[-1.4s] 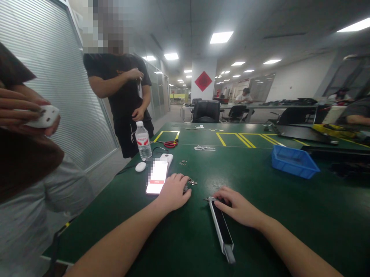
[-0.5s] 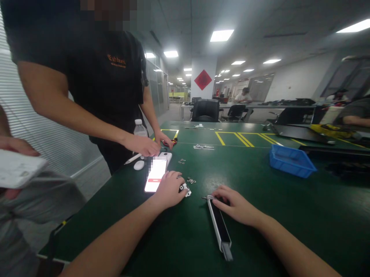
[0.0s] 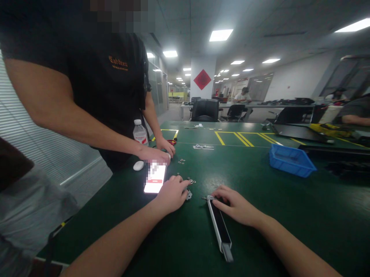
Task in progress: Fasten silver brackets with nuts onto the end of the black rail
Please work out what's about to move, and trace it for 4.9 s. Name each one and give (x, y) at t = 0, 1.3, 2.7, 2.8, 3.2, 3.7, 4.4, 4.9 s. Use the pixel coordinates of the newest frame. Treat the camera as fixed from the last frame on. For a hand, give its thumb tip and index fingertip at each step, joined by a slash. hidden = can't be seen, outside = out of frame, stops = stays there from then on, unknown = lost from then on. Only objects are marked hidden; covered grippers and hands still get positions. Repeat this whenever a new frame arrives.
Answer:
silver metal bracket: (189, 195) (194, 195) (193, 191) (193, 192) (195, 197) stops
left hand: (187, 191)/(191, 185) (192, 192)/(193, 191) (195, 194)/(196, 192) (196, 197)/(198, 194) (197, 203)/(201, 197) (200, 204)/(198, 198) stops
right hand: (213, 201)/(211, 203) (212, 200)/(211, 201) (210, 202)/(207, 199) (210, 202)/(207, 200) (211, 202)/(208, 199) (211, 208)/(207, 198) stops

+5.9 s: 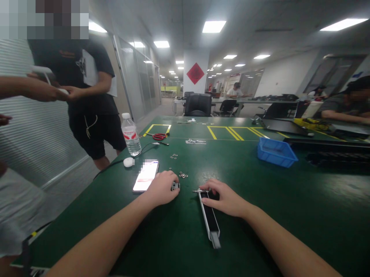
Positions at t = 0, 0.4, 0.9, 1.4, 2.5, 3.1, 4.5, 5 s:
silver metal bracket: (175, 186) hidden hidden hidden (169, 179) (169, 179) hidden hidden
left hand: (179, 189)/(180, 185) (183, 187)/(189, 179) (182, 181)/(187, 183) (183, 181)/(187, 183) (190, 193)/(194, 193) (191, 194)/(194, 193) (194, 194)/(195, 193) (195, 193)/(197, 192)

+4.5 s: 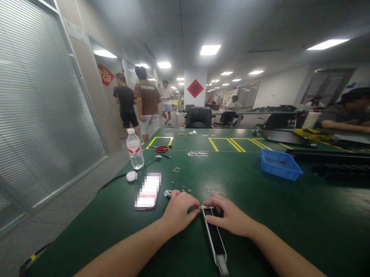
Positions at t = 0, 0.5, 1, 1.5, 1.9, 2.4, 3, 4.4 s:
small silver nut: hidden hidden hidden hidden hidden hidden (198, 200) (199, 208)
left hand: (199, 211)/(200, 209) (200, 210)/(202, 209) (199, 212)/(201, 203) (183, 201)/(191, 186) (184, 198)/(193, 190) (184, 197)/(193, 191) (198, 201)/(194, 193) (198, 209)/(200, 210)
right hand: (207, 218)/(204, 210) (207, 218)/(204, 209) (207, 218)/(204, 209) (208, 219)/(204, 208) (208, 218)/(204, 208) (209, 211)/(204, 204) (208, 206)/(205, 199) (217, 211)/(215, 210)

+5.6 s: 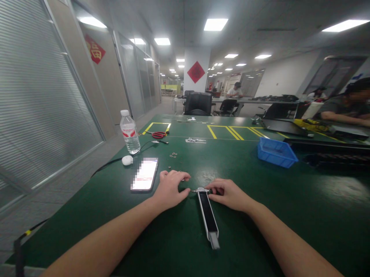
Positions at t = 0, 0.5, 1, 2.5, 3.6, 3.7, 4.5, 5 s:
small silver nut: hidden (186, 175) (186, 175) hidden (191, 192) stops
left hand: (187, 190)/(190, 181) (180, 184)/(186, 176) (182, 181)/(187, 176) (184, 179)/(189, 176) (186, 192)/(189, 194) (186, 193)/(189, 194) (188, 192)/(192, 192) (190, 191)/(193, 191)

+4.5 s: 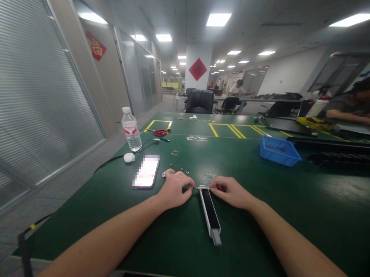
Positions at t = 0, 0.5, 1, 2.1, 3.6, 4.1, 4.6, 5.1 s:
left hand: (190, 189)/(194, 189) (191, 188)/(195, 188) (192, 189)/(193, 189) (197, 190)/(197, 189) (185, 183)/(187, 175) (182, 180)/(186, 180) (185, 179)/(190, 180) (194, 182)/(196, 182)

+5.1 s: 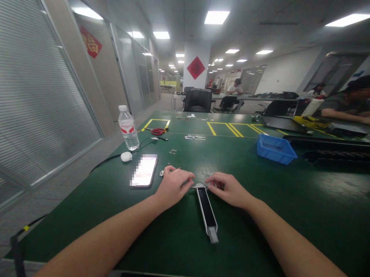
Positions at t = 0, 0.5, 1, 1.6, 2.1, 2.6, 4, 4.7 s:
small silver nut: (193, 182) (201, 188) (202, 189) (202, 189) (213, 183) (212, 187) (209, 187) (206, 187)
left hand: (192, 181)/(194, 180) (197, 189)/(201, 190) (197, 191)/(203, 192) (198, 191)/(204, 192) (186, 179)/(191, 174) (179, 178)/(183, 168) (181, 180)/(187, 176) (183, 180)/(189, 181)
right hand: (209, 187)/(205, 186) (203, 190)/(200, 193) (202, 191)/(200, 191) (203, 191)/(202, 191) (215, 186)/(213, 185) (215, 188)/(213, 188) (211, 189)/(209, 188) (207, 189)/(205, 188)

